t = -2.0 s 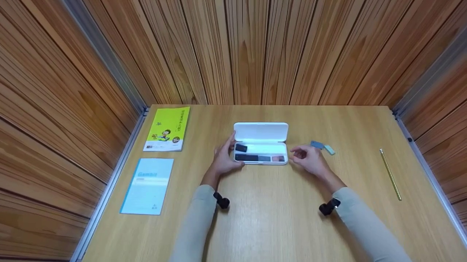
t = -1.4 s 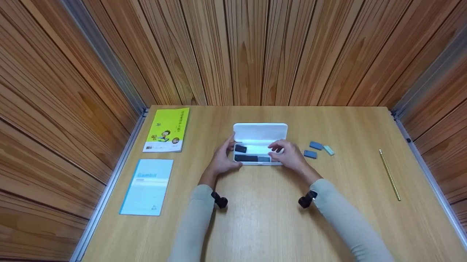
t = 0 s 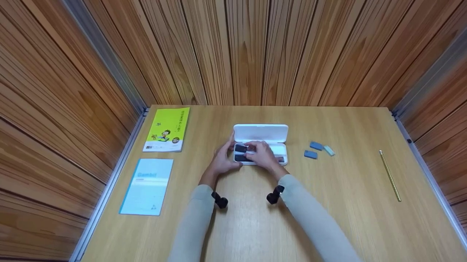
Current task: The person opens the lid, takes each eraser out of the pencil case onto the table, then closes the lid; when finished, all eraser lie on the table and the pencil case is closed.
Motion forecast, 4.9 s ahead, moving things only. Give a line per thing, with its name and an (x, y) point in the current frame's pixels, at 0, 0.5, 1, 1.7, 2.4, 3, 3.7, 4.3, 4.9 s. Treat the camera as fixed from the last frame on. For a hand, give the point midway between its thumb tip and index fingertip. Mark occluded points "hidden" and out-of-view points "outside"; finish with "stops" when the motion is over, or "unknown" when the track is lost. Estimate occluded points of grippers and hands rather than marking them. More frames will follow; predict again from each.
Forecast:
black eraser: (241, 148) (241, 148) (240, 148) (240, 148) (240, 149) (243, 145) (263, 144) (295, 142) (329, 143)
right hand: (248, 150) (247, 149) (247, 149) (246, 149) (247, 149) (249, 145) (270, 144) (302, 143) (336, 145)

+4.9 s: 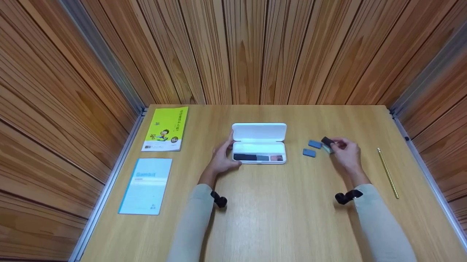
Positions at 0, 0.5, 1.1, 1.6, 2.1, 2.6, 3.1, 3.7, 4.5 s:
right hand: (335, 143) (341, 145) (341, 145) (327, 148) (304, 153) (287, 156) (282, 159) stops

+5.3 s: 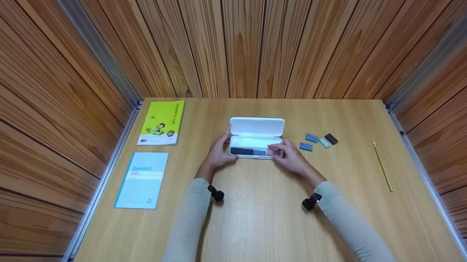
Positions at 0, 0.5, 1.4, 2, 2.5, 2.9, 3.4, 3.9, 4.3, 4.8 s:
pink eraser: (272, 152) (273, 152) (278, 151) (291, 147) (311, 147) (321, 149) stops
right hand: (273, 152) (272, 154) (278, 151) (291, 146) (311, 146) (321, 149) (322, 149) (320, 148) (308, 148) (288, 150)

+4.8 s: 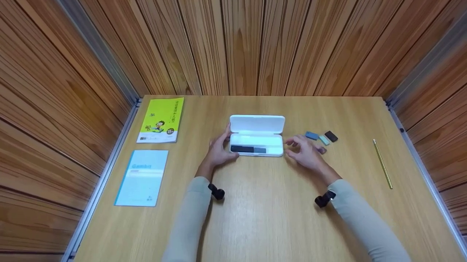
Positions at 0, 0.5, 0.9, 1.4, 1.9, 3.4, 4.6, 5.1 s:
gray eraser: (260, 150) (260, 150) (260, 150) (260, 150) (260, 150) (263, 148) (281, 138) (303, 138)
right hand: (288, 148) (270, 149) (264, 151) (261, 152) (258, 152) (262, 149) (280, 138) (304, 138)

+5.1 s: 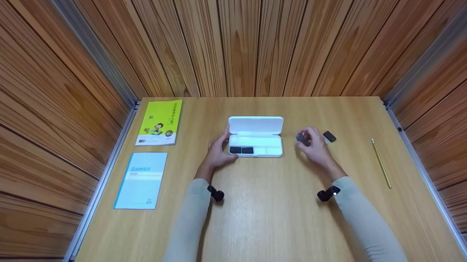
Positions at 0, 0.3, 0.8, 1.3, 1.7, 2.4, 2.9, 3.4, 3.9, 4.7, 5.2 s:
gray eraser: (301, 138) (317, 137) (334, 141) (339, 146) (338, 146) stops
right hand: (302, 138) (317, 138) (335, 141) (340, 146) (339, 146) (338, 145) (324, 144) (305, 146) (285, 146) (260, 148) (257, 151)

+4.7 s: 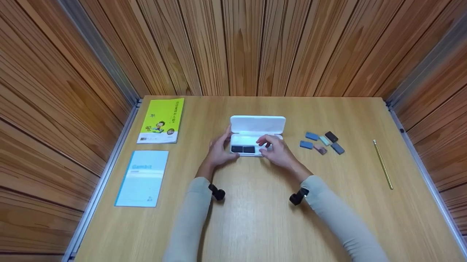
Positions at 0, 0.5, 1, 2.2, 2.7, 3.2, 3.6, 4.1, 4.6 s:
black eraser: (249, 149) (249, 149) (248, 149) (248, 149) (250, 146) (258, 142) (272, 137) (287, 131) (294, 133)
right hand: (262, 147) (259, 150) (256, 151) (254, 150) (256, 147) (264, 143) (278, 138) (294, 133) (301, 134)

